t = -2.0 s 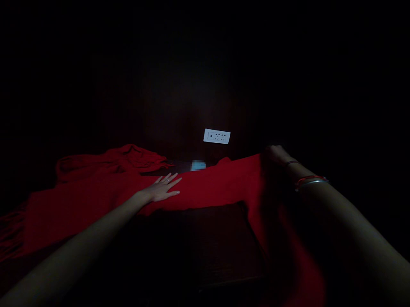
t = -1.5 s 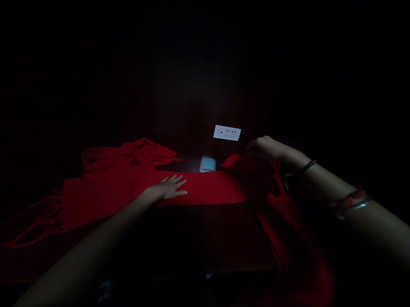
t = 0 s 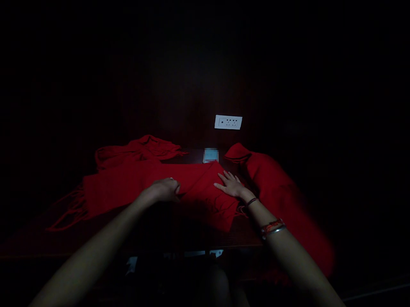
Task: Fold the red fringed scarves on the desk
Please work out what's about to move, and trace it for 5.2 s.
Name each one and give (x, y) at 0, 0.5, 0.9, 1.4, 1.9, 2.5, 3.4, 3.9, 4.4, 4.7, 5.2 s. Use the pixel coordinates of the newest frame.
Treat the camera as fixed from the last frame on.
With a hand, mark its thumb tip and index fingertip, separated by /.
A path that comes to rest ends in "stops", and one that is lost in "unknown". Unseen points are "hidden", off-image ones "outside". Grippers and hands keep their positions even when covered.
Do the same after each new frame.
red fringed scarf: (176, 181) (177, 181) (169, 185) (170, 188) (175, 188) (178, 188) (182, 188) (182, 188) (183, 188) (170, 190) (176, 191)
left hand: (180, 200)/(178, 196) (192, 195)/(191, 196) (153, 188)/(157, 189) (154, 201)/(157, 194) (159, 201)/(160, 202) (170, 205)/(169, 201) (186, 199)/(185, 197) (185, 196)/(183, 198) (181, 197)/(178, 199) (153, 211)/(147, 214) (184, 196)/(182, 181)
right hand: (215, 183)/(219, 174) (216, 169)/(218, 166) (207, 170)/(207, 161) (210, 168)/(211, 164) (220, 169)/(220, 160) (221, 174)/(219, 165) (219, 171)/(214, 171) unknown

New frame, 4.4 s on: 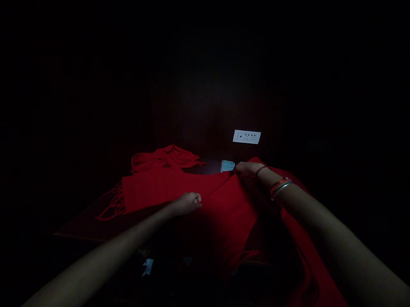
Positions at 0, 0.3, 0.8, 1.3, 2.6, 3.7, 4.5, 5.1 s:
red fringed scarf: (202, 196) (191, 196) (195, 198) (197, 196) (203, 198) (205, 194) (222, 205) (237, 184)
left hand: (201, 205)/(198, 206) (177, 214)/(172, 216) (204, 204)/(201, 190) (214, 216)/(210, 190) (216, 197)/(216, 187) (146, 187)/(136, 176) (219, 171)/(218, 156) (205, 169)/(208, 167)
right hand: (239, 175)/(235, 174) (219, 173)/(214, 174) (235, 190)/(234, 186) (233, 180)/(235, 181) (221, 195)/(223, 185) (220, 194)/(223, 184) (233, 181)/(228, 178) (273, 145)/(272, 138)

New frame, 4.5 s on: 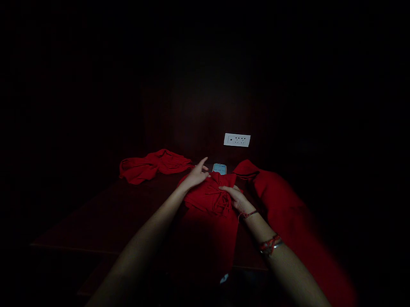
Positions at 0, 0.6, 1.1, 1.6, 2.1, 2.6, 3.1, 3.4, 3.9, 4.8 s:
red fringed scarf: (210, 209) (224, 187) (224, 204) (222, 202) (209, 201) (207, 202) (203, 201) (205, 202) (210, 206) (209, 204)
left hand: (207, 174)/(207, 159) (194, 172)/(198, 171) (206, 190)/(207, 183) unknown
right hand: (221, 184)/(217, 181) (255, 147)/(254, 141) (270, 184)/(278, 171) (314, 155)/(312, 150) (211, 193)/(212, 180) (208, 197)/(210, 186) (205, 204)/(204, 191) (217, 216)/(220, 210) (232, 216)/(226, 207) (213, 219)/(212, 207)

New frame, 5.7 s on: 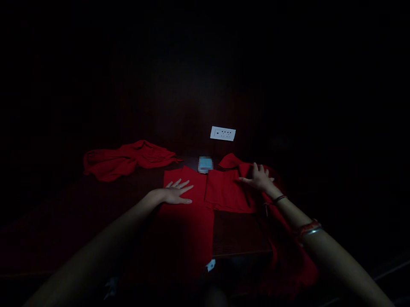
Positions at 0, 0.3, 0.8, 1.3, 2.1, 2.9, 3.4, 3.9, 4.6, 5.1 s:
right hand: (239, 177)/(254, 163) (202, 194)/(209, 178) (272, 169)/(271, 165) (207, 176)/(206, 169) (203, 188)/(206, 179) (211, 192)/(212, 184) (213, 201)/(214, 188) unknown

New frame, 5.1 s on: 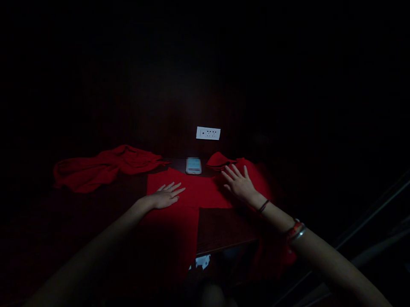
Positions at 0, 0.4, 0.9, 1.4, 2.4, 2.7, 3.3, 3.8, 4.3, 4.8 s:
red fringed scarf: (187, 196) (186, 194) (182, 200) (180, 200) (180, 201) (181, 199) (183, 200) (183, 202) (183, 202) (179, 201)
right hand: (225, 185)/(222, 172) (233, 178)/(228, 172) (184, 194)/(186, 183) unknown

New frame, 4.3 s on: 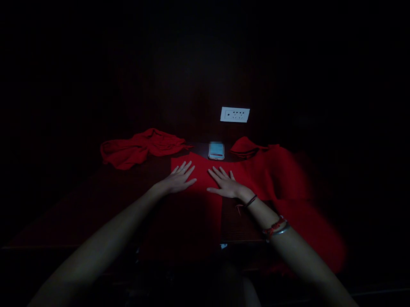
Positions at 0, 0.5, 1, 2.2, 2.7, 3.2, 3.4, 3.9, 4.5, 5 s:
left hand: (196, 180)/(194, 166) (184, 170)/(177, 161) (184, 170)/(178, 160) unknown
right hand: (208, 188)/(209, 170) (196, 177)/(197, 163) (184, 165)/(187, 155) (193, 154)/(191, 156) (194, 154)/(190, 154) (185, 164)/(189, 157) (184, 164)/(190, 157) (190, 170)/(196, 161) unknown

